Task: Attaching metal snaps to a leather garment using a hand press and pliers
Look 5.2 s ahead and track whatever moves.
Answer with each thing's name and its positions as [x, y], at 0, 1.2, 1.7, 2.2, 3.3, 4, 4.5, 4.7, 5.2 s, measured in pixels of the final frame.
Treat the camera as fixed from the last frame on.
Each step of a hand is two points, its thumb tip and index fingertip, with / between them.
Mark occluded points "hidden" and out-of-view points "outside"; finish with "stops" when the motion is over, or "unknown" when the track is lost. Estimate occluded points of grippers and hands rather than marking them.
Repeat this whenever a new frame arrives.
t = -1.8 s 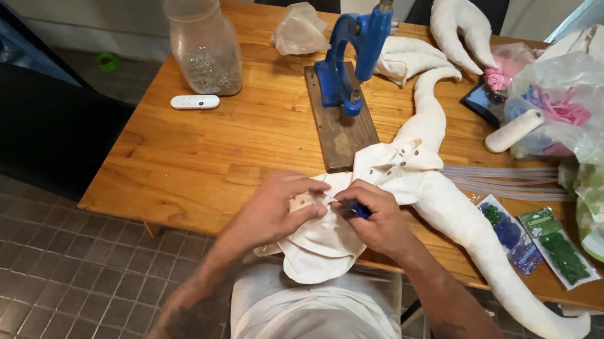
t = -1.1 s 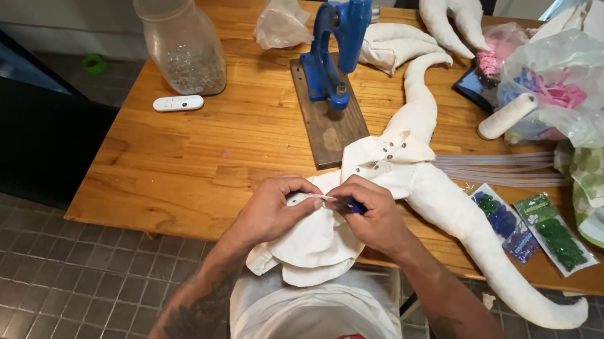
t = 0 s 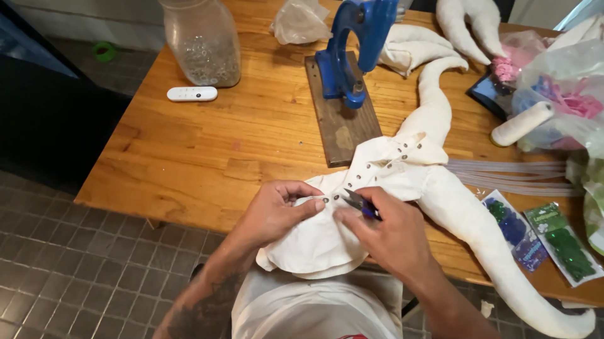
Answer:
white garment with metal snaps: [335, 217] [334, 201] [338, 196] stops
blue-handled thread snips: [361, 204] [345, 213] [330, 213] [341, 208] [329, 214] [332, 242] [347, 227] [346, 223] [329, 221]
left hand: [323, 204]/[323, 200] [312, 203]/[314, 198] [315, 211]/[316, 206] [317, 211]/[317, 206] [318, 213]/[317, 205] [316, 211]/[314, 217] [313, 196]/[314, 207] [314, 198]/[312, 208] [309, 202]/[306, 213]
right hand: [339, 215]/[357, 197] [332, 214]/[325, 200] [341, 215]/[341, 214] [342, 219]/[345, 202] [327, 222]/[336, 215] [343, 226]/[326, 221] [339, 237]/[342, 213] [334, 225]/[340, 210] [324, 224]/[327, 210]

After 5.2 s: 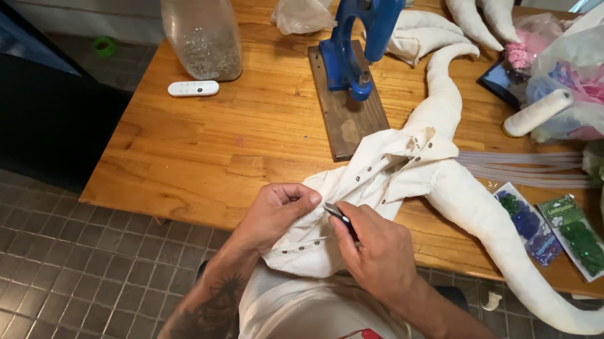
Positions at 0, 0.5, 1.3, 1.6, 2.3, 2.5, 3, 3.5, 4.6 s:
left hand: [319, 197]/[316, 209] [316, 201]/[316, 206] [320, 194]/[317, 203] [322, 194]/[322, 203] [324, 193]/[321, 204] [324, 193]/[322, 202] [324, 194]/[323, 202] [325, 193]/[323, 204] [330, 197]/[331, 202]

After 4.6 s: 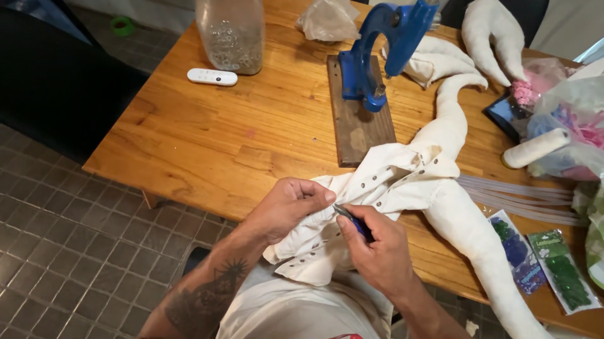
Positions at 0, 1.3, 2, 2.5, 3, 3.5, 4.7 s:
white garment with metal snaps: [351, 198] [343, 214] [342, 216] [340, 217] [339, 218] [338, 216] [356, 194]
blue-handled thread snips: [352, 219] [358, 213] [358, 212] [350, 207] [349, 209] [357, 215] [353, 218]
right hand: [341, 221]/[342, 210] [351, 216]/[352, 198] [351, 217]/[356, 200] [350, 212]/[352, 194] [350, 213]/[351, 197] [348, 220]/[353, 202] [343, 217]/[349, 200]

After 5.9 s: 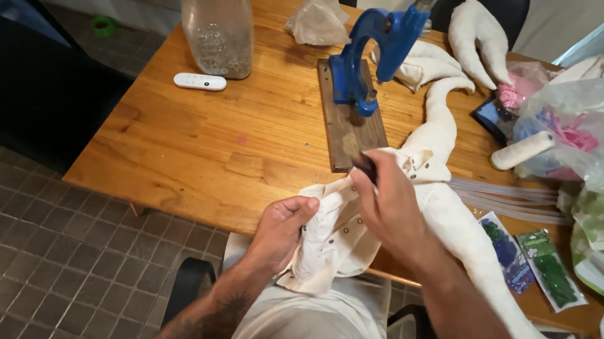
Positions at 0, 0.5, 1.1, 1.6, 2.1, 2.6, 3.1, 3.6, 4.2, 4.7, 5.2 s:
white garment with metal snaps: [340, 224] [334, 220] [343, 210] [357, 209] [350, 207] [355, 194] [357, 194] [355, 194] [359, 190] stops
blue-handled thread snips: [363, 167] [303, 141] [392, 103] [394, 97] [412, 100] [409, 120] [416, 94] [409, 92] [415, 85] outside outside
small metal snap piece: [307, 145] [338, 122] [375, 95] [374, 93] [374, 96] hidden hidden hidden hidden hidden hidden
left hand: [317, 203]/[324, 207] [301, 200]/[302, 207] [323, 171]/[318, 180] [341, 158]/[340, 166] [346, 146]/[344, 153] [362, 117]/[363, 117] [367, 94]/[368, 93] [367, 96]/[363, 100] [368, 95]/[373, 88] [378, 97]/[375, 90] [377, 98]/[374, 92]
right hand: [357, 172]/[363, 158] [306, 146]/[314, 146] [377, 96]/[378, 95] [374, 93]/[376, 92] [392, 87]/[390, 86] [378, 125]/[378, 127] [384, 95]/[386, 96] [379, 97]/[384, 100] [386, 87]/[386, 91] outside outside

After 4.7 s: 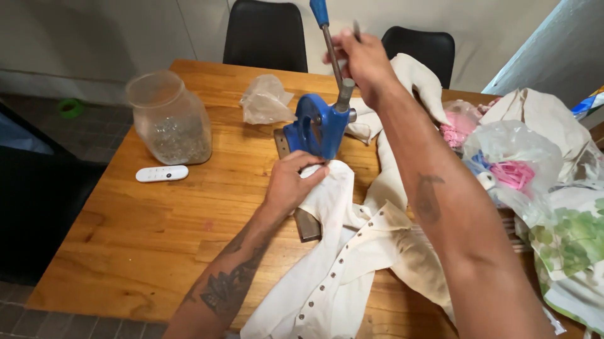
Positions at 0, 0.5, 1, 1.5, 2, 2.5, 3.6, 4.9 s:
white garment with metal snaps: [330, 254] [329, 255] [333, 258] [329, 262] [329, 260] [332, 259] [315, 287] [302, 296]
blue-handled thread snips: [357, 36] [395, 50] [484, 84] [464, 166] [472, 182] [425, 72] [362, 244] [323, 265]
hand press lever with blue grip: [327, 33] [355, 24] [423, 95] [434, 151] [444, 160] [376, 56] [331, 75] [331, 75]
left hand: [327, 168]/[324, 162] [328, 168]/[324, 162] [329, 169]/[324, 164] [320, 181]/[308, 149] [329, 173]/[320, 159] [326, 171]/[320, 160] [288, 248]/[288, 242] [278, 262]/[289, 249]
right hand: [346, 30]/[328, 43] outside [494, 45]/[444, 55] [493, 142]/[451, 139] [500, 167]/[453, 155] [435, 15]/[428, 2] [343, 246]/[336, 224] [294, 267]/[288, 265]

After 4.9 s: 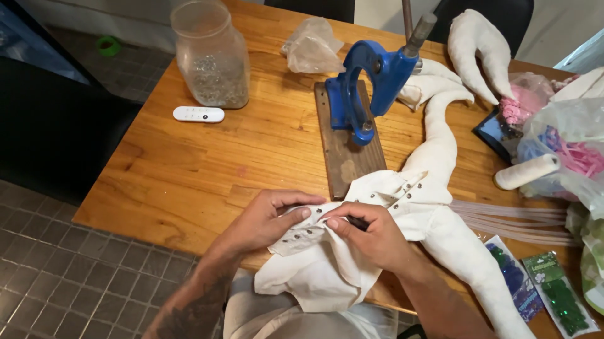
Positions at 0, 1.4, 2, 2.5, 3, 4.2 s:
blue-handled thread snips: [358, 223] [377, 223] [362, 229] stops
left hand: [311, 214]/[323, 203] [300, 239]/[295, 232] [284, 222]/[274, 221] [276, 224]/[269, 218] [272, 219]/[262, 214] [313, 222]/[316, 214]
right hand: [327, 220]/[321, 217] [355, 211]/[360, 213] [351, 225]/[334, 217] [344, 220]/[342, 215] [346, 220]/[349, 217] [336, 228]/[337, 215]

